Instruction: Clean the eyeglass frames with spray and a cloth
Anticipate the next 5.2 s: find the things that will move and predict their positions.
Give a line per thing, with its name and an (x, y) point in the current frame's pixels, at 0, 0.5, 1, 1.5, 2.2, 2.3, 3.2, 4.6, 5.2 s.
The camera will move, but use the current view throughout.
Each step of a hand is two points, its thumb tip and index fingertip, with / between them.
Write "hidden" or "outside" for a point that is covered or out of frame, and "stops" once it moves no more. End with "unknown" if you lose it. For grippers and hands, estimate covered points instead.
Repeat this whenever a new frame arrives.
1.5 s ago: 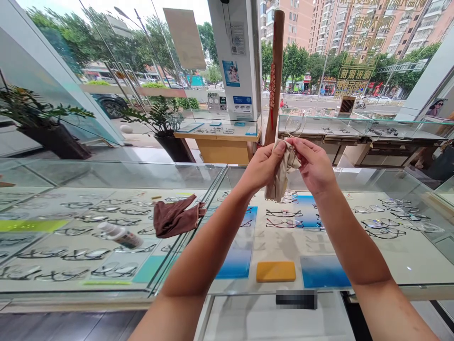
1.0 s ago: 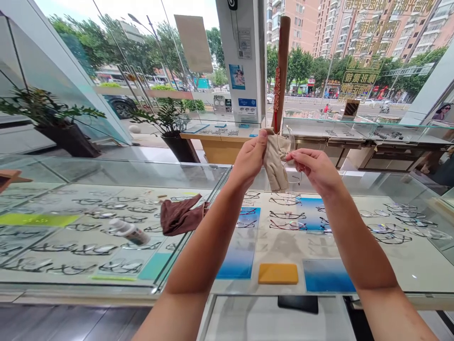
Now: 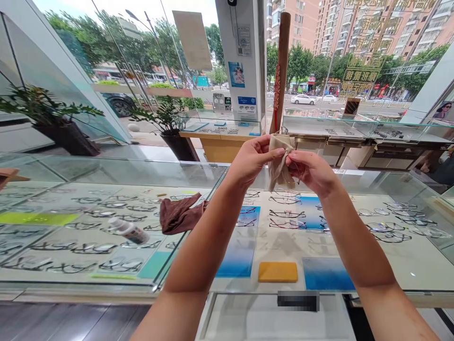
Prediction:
beige cleaning cloth: (279, 161) (281, 158) (278, 158) (277, 162) (276, 168) (272, 164) (263, 154) (255, 147) (240, 138)
gold-rimmed eyeglasses with dark temples: (289, 153) (290, 153) (290, 159) (291, 155) (288, 160) (284, 164) (287, 144) (295, 154) (289, 132)
left hand: (288, 150)/(285, 144) (292, 147)/(289, 143) (280, 133)/(286, 142) (290, 150)/(287, 144) (284, 133)/(280, 147) (277, 128)/(277, 148) (252, 119)/(269, 117) (293, 165)/(279, 135) (281, 144)/(260, 118)
right hand: (285, 154)/(288, 164) (284, 157)/(287, 165) (281, 160)/(280, 169) (286, 154)/(286, 164) (282, 161)/(281, 171) (280, 163)/(279, 172) (269, 171)/(269, 175) (334, 130)/(310, 145) (311, 150)/(318, 125)

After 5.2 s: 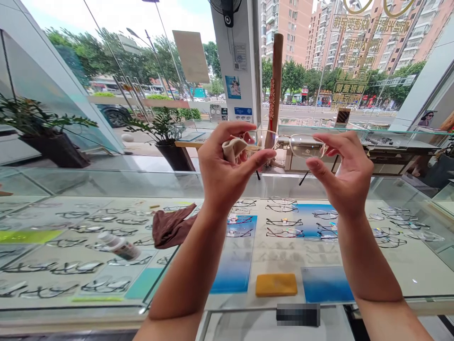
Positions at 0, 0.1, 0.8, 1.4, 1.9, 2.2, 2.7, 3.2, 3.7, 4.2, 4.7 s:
gold-rimmed eyeglasses with dark temples: (282, 143) (285, 143) (288, 136) (284, 133) stops
left hand: (275, 154)/(255, 130) (277, 157)/(257, 130) (277, 155)/(254, 125) (274, 152)/(243, 117) (273, 148)/(246, 122) (271, 146)/(246, 122) (270, 144)/(249, 121) (276, 152)/(242, 125) (273, 149)/(244, 124) (269, 146)/(247, 120) (270, 146)/(245, 122)
right hand: (304, 159)/(310, 136) (307, 160)/(313, 135) (315, 152)/(325, 128) (313, 148)/(324, 131) (315, 150)/(332, 130) (319, 150)/(332, 127) (327, 152)/(333, 130) (328, 147)/(325, 130) (326, 145)/(320, 131) (329, 147)/(325, 129) (325, 149)/(324, 129)

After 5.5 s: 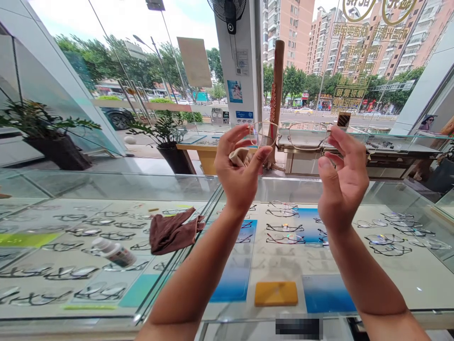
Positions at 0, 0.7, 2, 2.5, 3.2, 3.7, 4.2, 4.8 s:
beige cleaning cloth: (241, 157) (244, 166) (242, 166) (242, 165) (244, 170) stops
gold-rimmed eyeglasses with dark temples: (289, 135) (290, 139) (293, 145) (293, 144) (292, 146) (293, 143) (292, 145) (290, 146)
left hand: (269, 148)/(250, 125) (276, 155)/(247, 128) (282, 160)/(253, 131) (284, 155)/(253, 135) (288, 163)/(252, 136) (276, 155)/(255, 132) (280, 158)/(254, 133) (283, 157)/(254, 134)
right hand: (322, 161)/(327, 128) (338, 148)/(329, 131) (338, 139)/(326, 140) (338, 138)/(327, 141) (333, 139)/(321, 139) (336, 138)/(324, 142) (336, 138)/(324, 142) (331, 140)/(319, 143)

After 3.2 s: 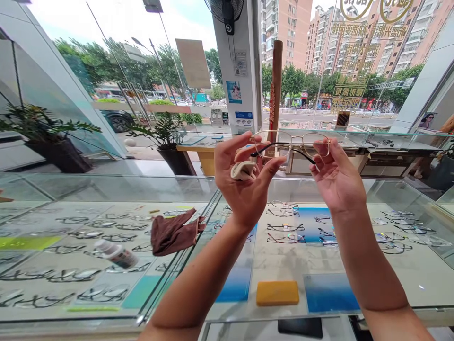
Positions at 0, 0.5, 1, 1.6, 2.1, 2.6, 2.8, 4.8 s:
beige cleaning cloth: (243, 170) (244, 166) (245, 167) (244, 168) (247, 169) (268, 195) (271, 203) hidden
gold-rimmed eyeglasses with dark temples: (291, 146) (292, 142) (292, 144) (290, 145) (288, 145) (293, 146) (300, 153) (376, 269)
left hand: (287, 163)/(251, 136) (276, 155)/(254, 132) (279, 157)/(253, 134) (282, 157)/(253, 135) (275, 155)/(248, 132) (274, 145)/(260, 139) (284, 144)/(276, 149) unknown
right hand: (331, 138)/(320, 139) (335, 137)/(323, 141) (335, 137)/(323, 141) (330, 139)/(318, 143) (327, 141)/(316, 145) (315, 154)/(311, 139) (299, 168)/(299, 142) (390, 255)/(385, 257)

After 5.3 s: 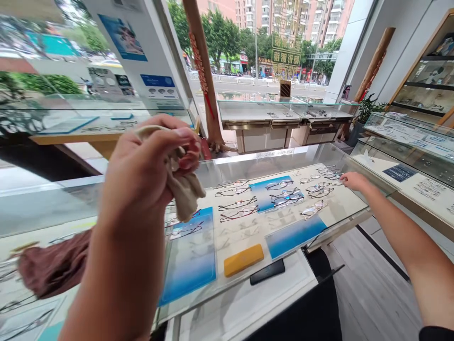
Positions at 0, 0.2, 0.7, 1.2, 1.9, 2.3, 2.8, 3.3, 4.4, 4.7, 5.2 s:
beige cleaning cloth: (182, 185) (144, 192) (183, 212) (177, 216) (183, 217) (186, 221) (185, 222) (176, 221) (91, 280) (158, 266) (103, 300)
thin pale-rimmed eyeglasses: (336, 181) (340, 181) (287, 167) (208, 170) (210, 180) (214, 181) (236, 162) (213, 182) (208, 191) (208, 190) (215, 186)
left hand: (195, 136)/(185, 143) (202, 136)/(195, 144) (236, 154)/(231, 165) (203, 170)/(202, 177) (214, 185)/(208, 190) (212, 184)/(208, 190) (208, 184)/(203, 194) (193, 180)/(204, 187) (161, 245)/(154, 251) (177, 259)/(178, 261) (53, 277)/(52, 284)
right hand: (343, 181)/(339, 183) (342, 175)/(345, 183) (297, 171)/(288, 168) (213, 175)/(203, 174) (217, 181)/(218, 182) (215, 181)/(217, 183) (236, 165)/(239, 166) (222, 193)/(225, 196) (216, 208)/(222, 204) (217, 202)/(221, 199) (221, 197)/(224, 194)

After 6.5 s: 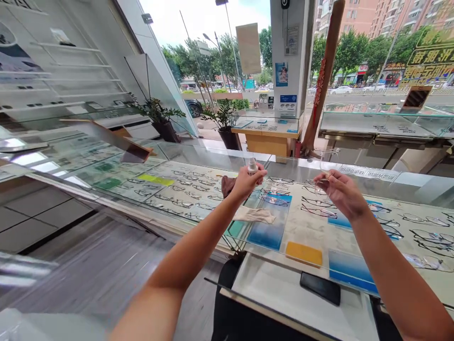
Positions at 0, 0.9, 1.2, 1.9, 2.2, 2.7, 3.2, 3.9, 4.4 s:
beige cleaning cloth: (254, 215) (254, 215) (254, 215) (254, 215) (254, 215) (254, 215) (254, 215) (254, 215) (263, 216)
thin pale-rimmed eyeglasses: (324, 177) (316, 180) (312, 182) (322, 177) (326, 174) stops
small spray bottle: (252, 169) (295, 175) (298, 179) (308, 183) (271, 157) (203, 170) (195, 183) (201, 188) (201, 188)
left hand: (267, 171)/(260, 173) (284, 156)/(293, 186) (304, 165)/(295, 189) (312, 178)/(296, 193) (279, 155)/(274, 163) (215, 167)/(211, 170) (205, 179)/(202, 180) (191, 178)/(177, 175) (257, 223)/(255, 222)
right hand: (327, 177)/(326, 178) (315, 178)/(315, 184) (312, 183)/(314, 188) (321, 176)/(321, 181) (326, 174)/(324, 178) stops

